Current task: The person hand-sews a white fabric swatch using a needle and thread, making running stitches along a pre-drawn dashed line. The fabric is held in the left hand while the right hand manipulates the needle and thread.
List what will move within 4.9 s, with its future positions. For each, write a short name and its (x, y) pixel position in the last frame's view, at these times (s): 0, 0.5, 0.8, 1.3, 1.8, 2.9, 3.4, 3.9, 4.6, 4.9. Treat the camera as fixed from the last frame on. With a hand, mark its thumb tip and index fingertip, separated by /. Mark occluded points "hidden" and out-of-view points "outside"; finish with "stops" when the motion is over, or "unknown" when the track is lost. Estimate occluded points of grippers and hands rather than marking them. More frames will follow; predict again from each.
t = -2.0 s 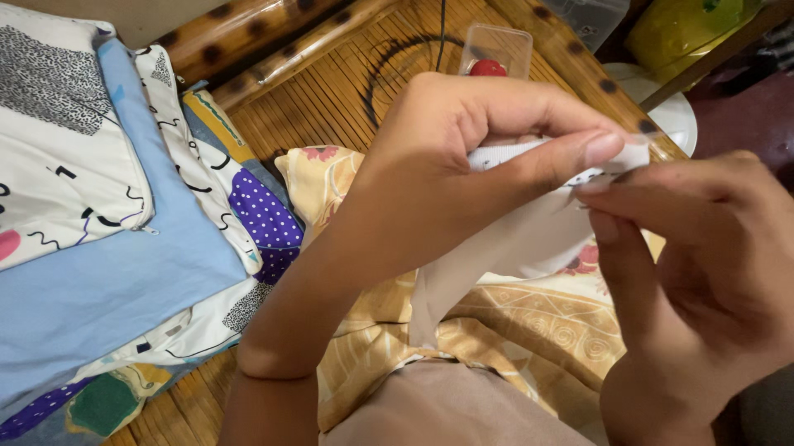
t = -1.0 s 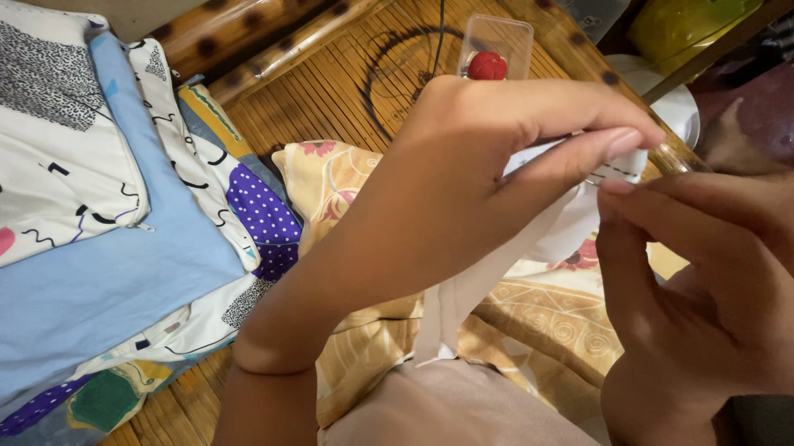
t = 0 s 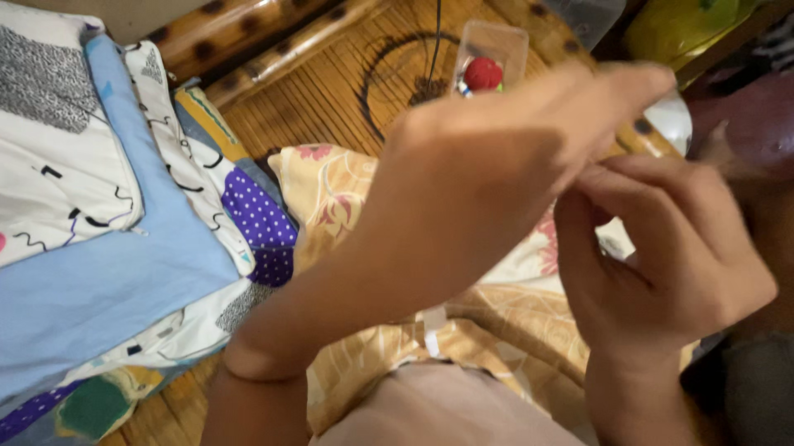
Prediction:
white fabric swatch: (433, 328) (564, 180) (530, 219) (522, 226) (555, 240) (553, 269) (479, 237) (469, 210) (462, 191) (468, 187)
sewing needle with black thread: hidden hidden hidden (622, 204) hidden hidden (551, 166) (570, 84) (643, 70) (640, 77)
left hand: (584, 153)/(638, 92) (636, 179)/(635, 163) (605, 139)/(647, 59) (591, 122)/(619, 51) (639, 178)/(658, 70) (601, 177)/(638, 108) (539, 147)/(536, 68) (533, 120)/(543, 55) (511, 108)/(517, 42) (507, 112)/(512, 39)
right hand: (586, 193)/(591, 188) (632, 179)/(700, 176) (607, 211)/(713, 135) (624, 272)/(629, 178) (632, 203)/(643, 199) (598, 137)/(559, 119) (572, 140)/(538, 145) (602, 71)/(576, 104) (659, 67)/(624, 87) (550, 142)/(541, 147)

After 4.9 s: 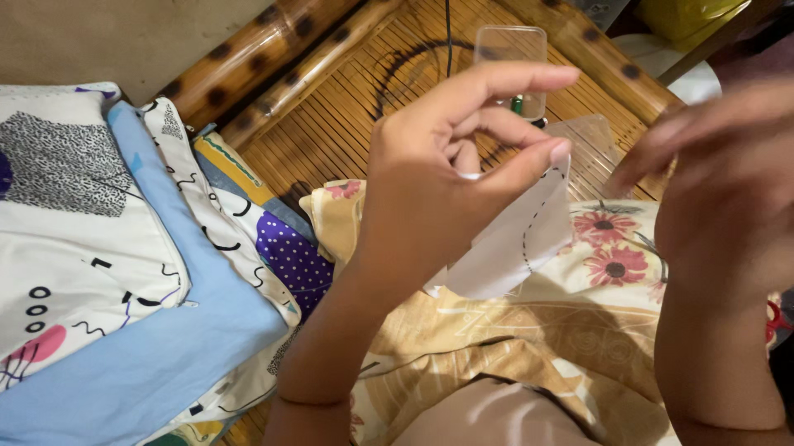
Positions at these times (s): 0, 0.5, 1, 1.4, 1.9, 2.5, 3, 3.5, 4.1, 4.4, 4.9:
white fabric swatch: (519, 235) (552, 237) (611, 234) (569, 225) (597, 230) (629, 233) (626, 241) (623, 246) (629, 250) (627, 248) (613, 249)
sewing needle with black thread: (700, 94) (694, 102) (689, 108) hidden hidden hidden hidden hidden hidden hidden hidden
left hand: (552, 154)/(548, 77) (559, 220)/(558, 109) (562, 164)/(585, 163) (572, 162)/(586, 139) (596, 168)/(591, 158) (622, 163)/(617, 149) (629, 174)/(612, 147) (639, 178)/(616, 154) (644, 189)/(623, 155) (645, 201)/(628, 158) (622, 199)/(617, 140)
right hand: (606, 185)/(594, 185) (752, 177)/(664, 183) (751, 99)/(683, 130) (553, 198)/(551, 177) (593, 201)/(605, 214) (623, 210)/(613, 214) (610, 207)/(617, 217) (608, 220)/(613, 229) (618, 214)/(621, 220) (621, 216)/(618, 229) (728, 174)/(644, 136)

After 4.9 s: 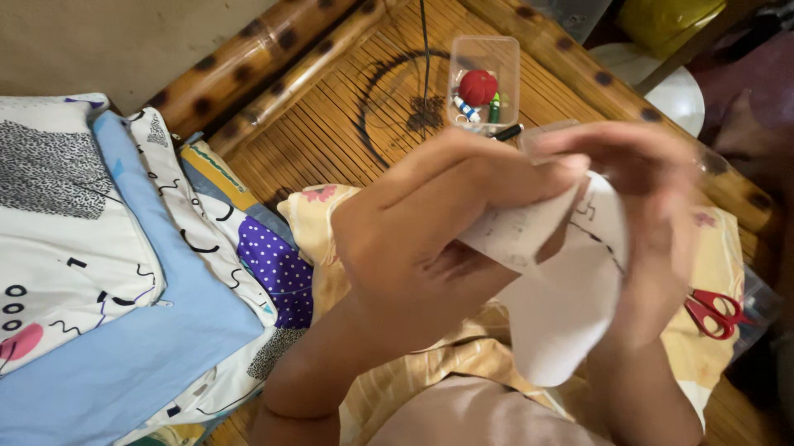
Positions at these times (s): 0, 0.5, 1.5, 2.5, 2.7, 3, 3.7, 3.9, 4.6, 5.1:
white fabric swatch: (561, 266) (543, 231) (523, 218) (540, 229) (540, 216) (522, 209) (524, 210) (550, 221) (574, 251) (624, 245)
sewing needle with black thread: hidden (583, 210) (713, 220) (689, 210) (685, 208) (614, 233) (587, 209) (600, 215) (659, 244) (632, 228)
left hand: (573, 216)/(561, 158) (581, 208)/(558, 161) (581, 204)/(553, 174) (552, 172)/(536, 152) (567, 175)/(547, 158) (579, 180)/(549, 166) (590, 197)/(563, 166) (595, 226)/(575, 172) (576, 259)/(590, 193) (602, 311)/(643, 264)
right hand: (679, 191)/(608, 148) (568, 217)/(610, 208) (645, 231)/(693, 181) (706, 186)/(736, 160) (681, 198)/(717, 174) (619, 224)/(655, 208) (590, 216)/(614, 206) (597, 218)/(616, 210) (664, 264)/(683, 247) (706, 312)/(648, 257)

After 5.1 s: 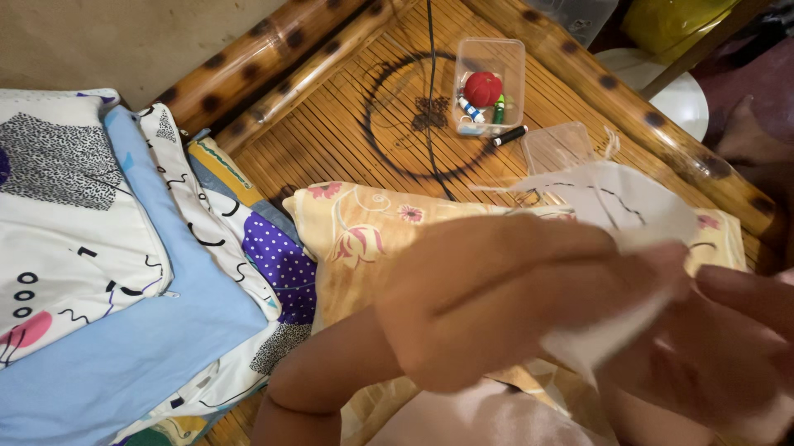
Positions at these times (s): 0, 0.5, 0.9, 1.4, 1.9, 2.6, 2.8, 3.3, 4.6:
white fabric swatch: (620, 235) (596, 313) (572, 263) (508, 211) (544, 246) (540, 241) (536, 241) (536, 237) (544, 243)
sewing needle with black thread: (626, 228) (602, 215) (629, 202) (637, 116) (618, 170) hidden hidden hidden hidden
left hand: (600, 299)/(639, 250) (602, 311)/(631, 265) (586, 260)/(576, 213) (549, 215)/(544, 188) (570, 204)/(563, 187) (556, 182)/(554, 171) (553, 176)/(549, 168) (550, 187)/(555, 175) (556, 184)/(554, 173)
right hand: (696, 304)/(642, 255) (642, 171)/(551, 221) (660, 158)/(621, 200) (688, 95)/(665, 122) (684, 128)/(642, 138) (587, 203)/(579, 188) (588, 204)/(578, 191) (583, 197)/(571, 184) (589, 213)/(576, 200)

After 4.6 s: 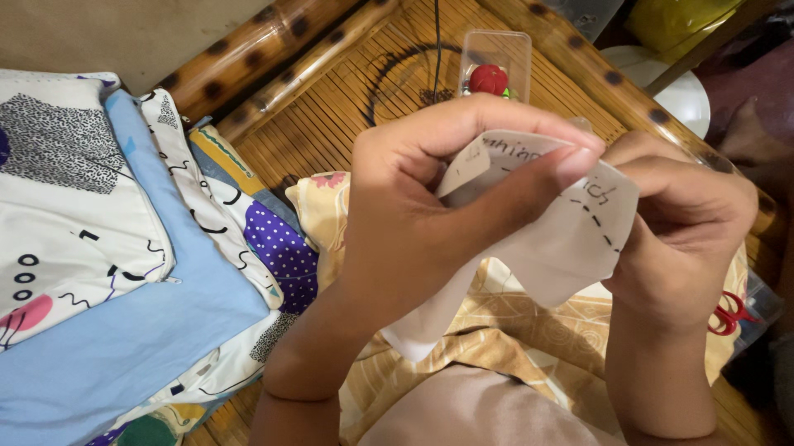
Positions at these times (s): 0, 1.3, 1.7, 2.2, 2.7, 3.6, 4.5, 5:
white fabric swatch: (558, 235) (572, 249) (540, 236) (548, 218) (542, 211) (548, 219) (545, 202) (542, 184)
sewing needle with black thread: hidden hidden hidden (685, 206) (734, 218) (626, 214) (602, 192) (601, 189)
left hand: (573, 175)/(570, 165) (588, 190)/(586, 170) (583, 188)/(571, 181) (572, 176)/(565, 167) (568, 162)/(559, 162) (551, 159)/(576, 156) (566, 169)/(582, 141) (566, 187)/(586, 147)
right hand: (601, 208)/(586, 195) (633, 174)/(602, 176) (696, 207)/(665, 147) (679, 226)/(678, 166) (674, 242)/(694, 187) (653, 216)/(687, 182) (621, 215)/(663, 199) (617, 200)/(660, 192)

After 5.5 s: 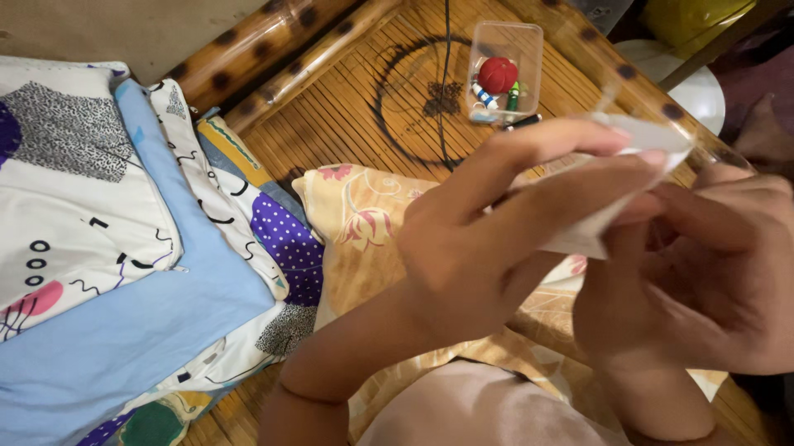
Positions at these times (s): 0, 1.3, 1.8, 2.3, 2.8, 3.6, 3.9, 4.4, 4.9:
white fabric swatch: (595, 217) (549, 196) (548, 202) (560, 211) (560, 223) (542, 198) (540, 198) (524, 185) (489, 153)
sewing needle with black thread: hidden (609, 184) (624, 171) hidden hidden hidden hidden hidden hidden
left hand: (593, 208)/(635, 162) (553, 134)/(565, 135) (572, 144)/(585, 158) (566, 146)/(583, 154) (586, 129)/(590, 158) (542, 108)/(567, 148) (536, 104)/(559, 138) (492, 62)/(531, 88) (409, 52)/(445, 79)
right hand: (617, 190)/(666, 191) (641, 232)/(647, 215) (598, 199)/(612, 183) (725, 135)/(659, 122) (612, 145)/(588, 146) (610, 113)/(597, 131) (611, 97)/(602, 115) (572, 138)/(526, 110) (628, 132)/(627, 133)

